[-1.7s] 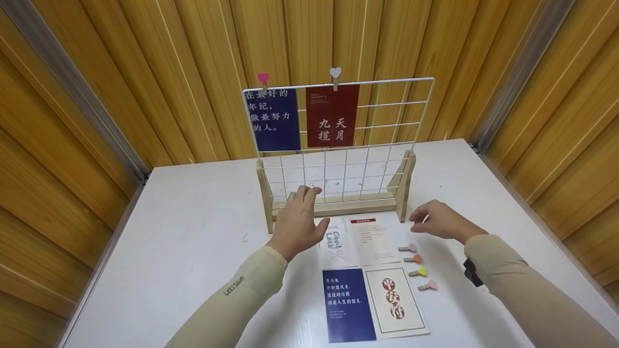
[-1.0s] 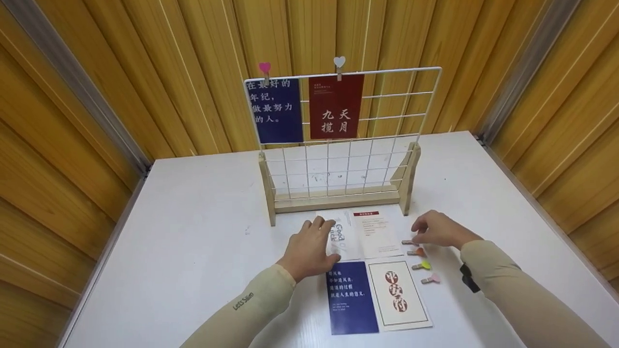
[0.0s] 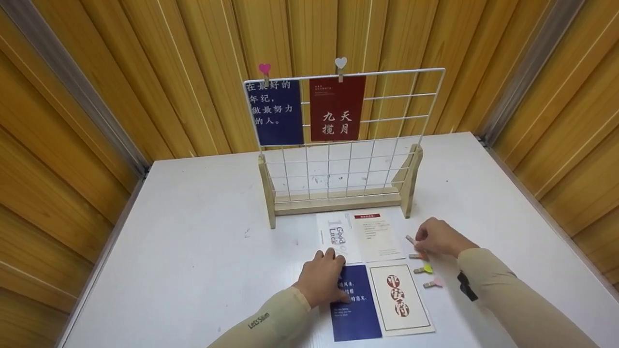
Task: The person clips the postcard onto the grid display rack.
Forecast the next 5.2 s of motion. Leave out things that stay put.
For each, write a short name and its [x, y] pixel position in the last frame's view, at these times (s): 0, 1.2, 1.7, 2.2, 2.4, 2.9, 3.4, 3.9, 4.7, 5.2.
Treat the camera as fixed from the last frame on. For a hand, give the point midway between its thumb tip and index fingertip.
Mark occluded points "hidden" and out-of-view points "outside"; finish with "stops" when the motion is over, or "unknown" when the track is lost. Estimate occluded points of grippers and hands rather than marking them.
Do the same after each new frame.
navy blue postcard with small white text: [355, 302] [354, 298] [355, 297] [355, 283] [355, 279] [362, 263] [370, 228] [373, 196] [393, 162] [400, 134]
light pink heart clothespin: [412, 241] [414, 229] [410, 227] [411, 221] [411, 220] [420, 210] [429, 195] [433, 181] [441, 157] [443, 136]
left hand: [352, 286] [349, 273] [352, 271] [355, 258] [357, 254] [363, 236] [370, 207] [372, 182] [389, 149] [397, 125]
right hand: [422, 249] [422, 233] [416, 230] [418, 222] [418, 220] [428, 210] [435, 196] [440, 181] [447, 161] [450, 139]

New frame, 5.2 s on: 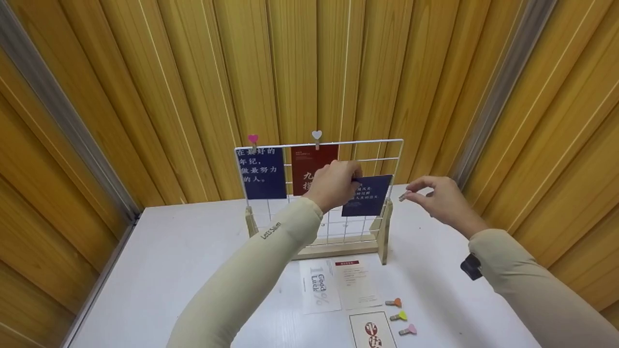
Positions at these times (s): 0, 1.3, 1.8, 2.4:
navy blue postcard with small white text: [367, 196] [373, 170] stops
light pink heart clothespin: [405, 195] [405, 178] [396, 157] [385, 139]
left hand: [366, 186] [369, 152] stops
right hand: [412, 197] [411, 182] [403, 159] [391, 141]

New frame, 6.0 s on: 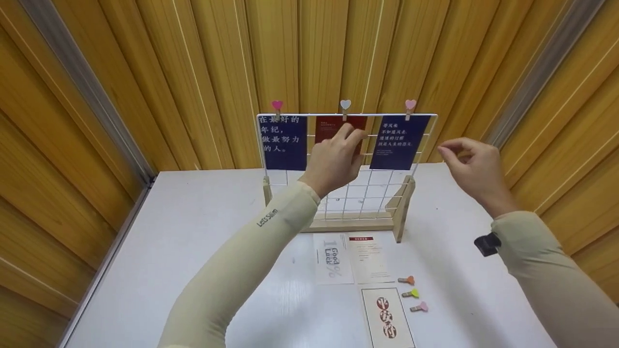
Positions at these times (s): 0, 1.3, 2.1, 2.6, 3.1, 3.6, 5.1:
orange heart clothespin: [407, 280] [407, 280] [407, 280] [407, 280] [406, 280] [404, 280] [405, 266]
left hand: [369, 148] [335, 223] [335, 254] [334, 255] [333, 256] [330, 255] [323, 240]
right hand: [444, 152] [423, 239] [417, 252] [415, 279] [415, 282] [411, 282] [413, 268]

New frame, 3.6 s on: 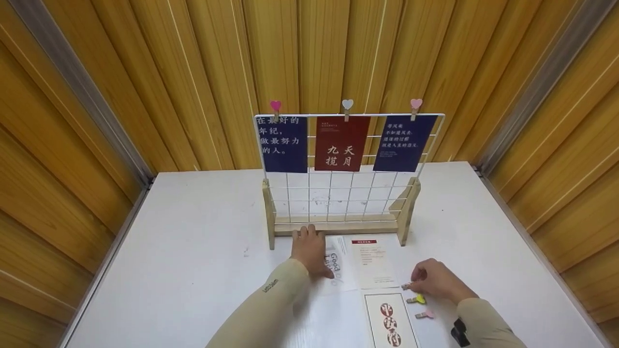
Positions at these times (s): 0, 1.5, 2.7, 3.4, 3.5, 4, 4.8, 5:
white Good Luck postcard: [337, 264] [328, 260] [304, 223] [299, 210] stops
orange heart clothespin: [409, 286] [410, 271] [409, 271] [409, 274] [409, 274] [398, 269] [335, 207] [317, 193]
left hand: [333, 259] [325, 244] [298, 213] [293, 200] [293, 198] [292, 193] stops
right hand: [416, 287] [418, 273] [415, 269] [415, 272] [415, 273] [403, 267] [339, 210] [323, 196]

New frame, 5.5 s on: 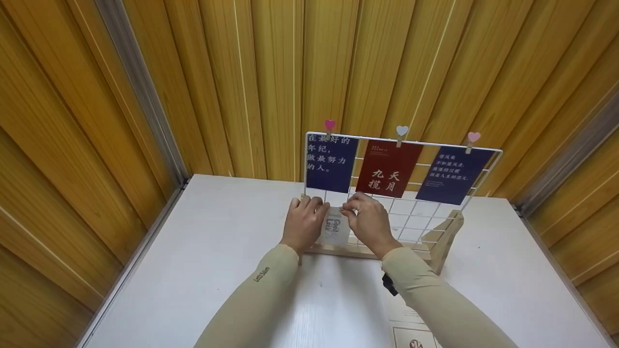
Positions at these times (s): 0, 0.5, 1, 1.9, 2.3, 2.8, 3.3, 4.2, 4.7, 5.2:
left hand: [330, 210] [331, 210] [331, 210] [330, 209] [331, 212] [330, 215] [341, 228] [377, 255] [395, 271] [404, 288]
right hand: [347, 213] [343, 211] [340, 207] [352, 210] [405, 241] [436, 286] [454, 324] outside stops

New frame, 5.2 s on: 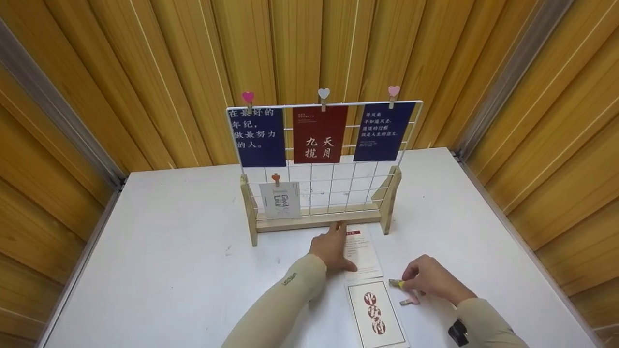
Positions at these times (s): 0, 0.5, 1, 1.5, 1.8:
yellow heart clothespin: [398, 283] [398, 277] [399, 271] [400, 265] [398, 263]
left hand: [357, 247] [354, 247] [354, 241] [352, 226] [350, 226]
right hand: [409, 288] [409, 284] [408, 275] [407, 269] [405, 266]

